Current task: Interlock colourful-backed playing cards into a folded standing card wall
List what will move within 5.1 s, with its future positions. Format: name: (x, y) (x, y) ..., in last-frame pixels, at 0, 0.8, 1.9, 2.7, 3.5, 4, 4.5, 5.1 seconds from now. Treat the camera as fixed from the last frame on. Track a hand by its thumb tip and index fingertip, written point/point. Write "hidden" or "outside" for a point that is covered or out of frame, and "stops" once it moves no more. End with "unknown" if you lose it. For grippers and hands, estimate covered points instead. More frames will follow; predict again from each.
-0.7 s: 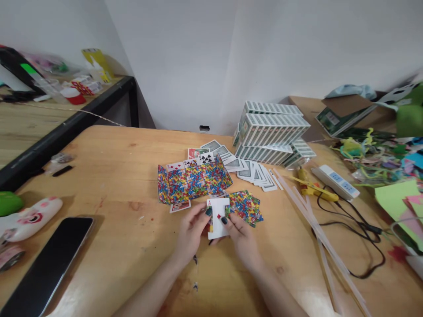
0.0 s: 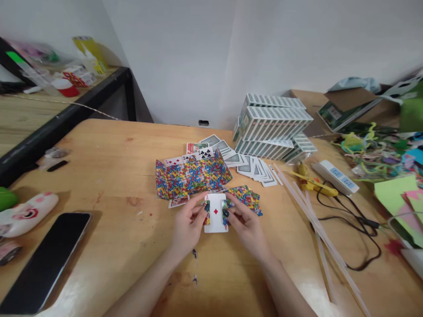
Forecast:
ace of diamonds card with colourful folded flaps: (216, 213) (218, 217) (213, 224) (213, 224) (213, 231) (214, 233) (215, 237) (213, 230)
left hand: (210, 208)/(208, 194) (211, 211)/(211, 196) (205, 210)/(209, 210) (205, 211)/(209, 207) (205, 214)/(209, 213) (210, 214)/(211, 214) (212, 217)/(214, 218) (212, 210)/(215, 204)
right hand: (227, 214)/(225, 195) (228, 212)/(224, 200) (223, 213)/(223, 217) (223, 213)/(220, 212) (222, 216)/(222, 219) (226, 220)/(225, 217) (221, 219)/(221, 237) (222, 216)/(218, 231)

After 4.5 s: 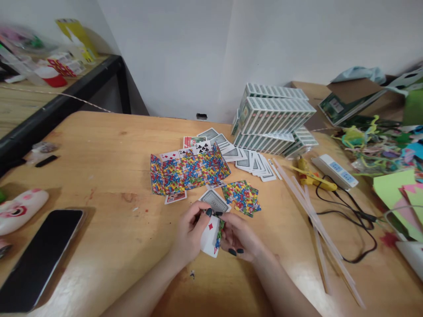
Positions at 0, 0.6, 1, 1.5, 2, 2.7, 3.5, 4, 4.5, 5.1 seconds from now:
ace of diamonds card with colourful folded flaps: (212, 233) (211, 226) (209, 222) (212, 221) (213, 224) (217, 225) (215, 220) (216, 215) stops
left hand: (209, 213)/(211, 214) (210, 206)/(213, 200) (215, 211)/(217, 207) (212, 210)/(220, 209) (213, 212)/(221, 214) (215, 216)/(220, 217) (209, 212)/(215, 213) (211, 213)/(216, 208) (211, 217)/(218, 211) (209, 217)/(215, 208)
right hand: (218, 215)/(219, 233) (220, 213)/(215, 227) (215, 217)/(212, 229) (216, 220)/(214, 231) (216, 217)/(211, 229) (219, 225)/(210, 227) unknown

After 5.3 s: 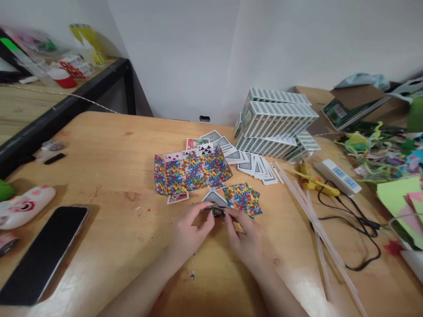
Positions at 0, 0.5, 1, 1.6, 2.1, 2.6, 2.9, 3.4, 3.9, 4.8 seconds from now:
left hand: (209, 214)/(212, 206) (207, 214)/(214, 206) (209, 215)/(215, 208) (207, 216)/(214, 208) (208, 217)/(212, 209) (206, 218)/(215, 211) (201, 218)/(210, 211) (209, 215)/(215, 212) (212, 216)/(214, 215) (214, 216)/(214, 217)

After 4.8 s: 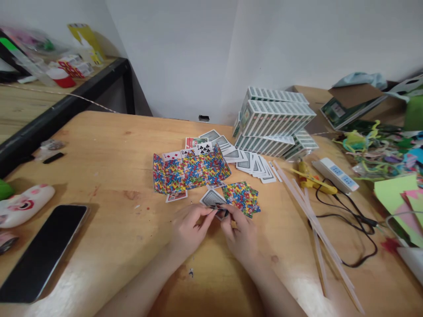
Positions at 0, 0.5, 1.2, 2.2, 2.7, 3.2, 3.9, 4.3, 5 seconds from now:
left hand: (213, 214)/(212, 215) (211, 213)/(211, 213) (213, 215)/(220, 212) (204, 223)/(221, 209) (208, 216)/(217, 209) (210, 214)/(215, 211) (212, 214)/(209, 217) (211, 214)/(209, 212) (210, 215)/(218, 210)

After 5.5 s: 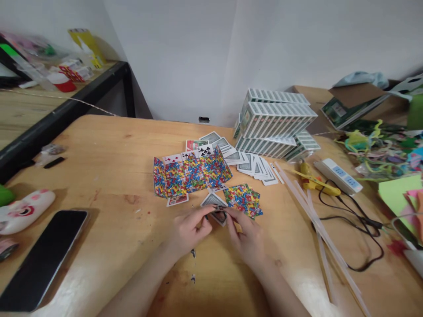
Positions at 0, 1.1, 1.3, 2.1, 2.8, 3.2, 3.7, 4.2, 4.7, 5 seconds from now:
left hand: (204, 219)/(215, 210) (212, 219)/(219, 214) (209, 219)/(219, 213) (206, 219)/(217, 206) (209, 221)/(219, 210) (208, 226)/(222, 213) (212, 222)/(220, 213) (209, 217)/(217, 211) (213, 221)/(218, 216) (213, 221)/(218, 217)

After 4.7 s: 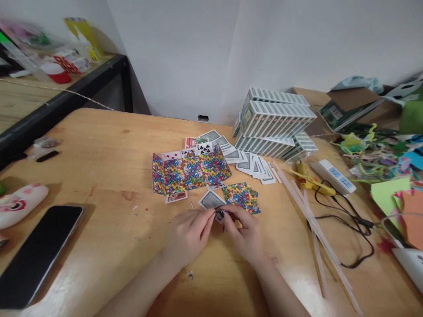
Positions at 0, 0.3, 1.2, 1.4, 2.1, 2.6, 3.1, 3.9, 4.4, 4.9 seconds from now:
left hand: (211, 218)/(217, 214) (212, 219)/(217, 215) (214, 217)/(218, 206) (212, 216)/(215, 203) (213, 218)/(218, 211) (210, 221)/(221, 210) (209, 223)/(221, 204) (212, 215)/(215, 199) (212, 211)/(215, 200) (209, 208)/(212, 201)
right hand: (225, 216)/(220, 210) (227, 217)/(220, 210) (227, 211)/(226, 211) (229, 210)/(229, 210) (231, 214)/(228, 215) (233, 214)/(228, 215) (232, 214)/(228, 214) (225, 210)/(227, 204) (224, 212)/(224, 209) (227, 210)/(225, 220)

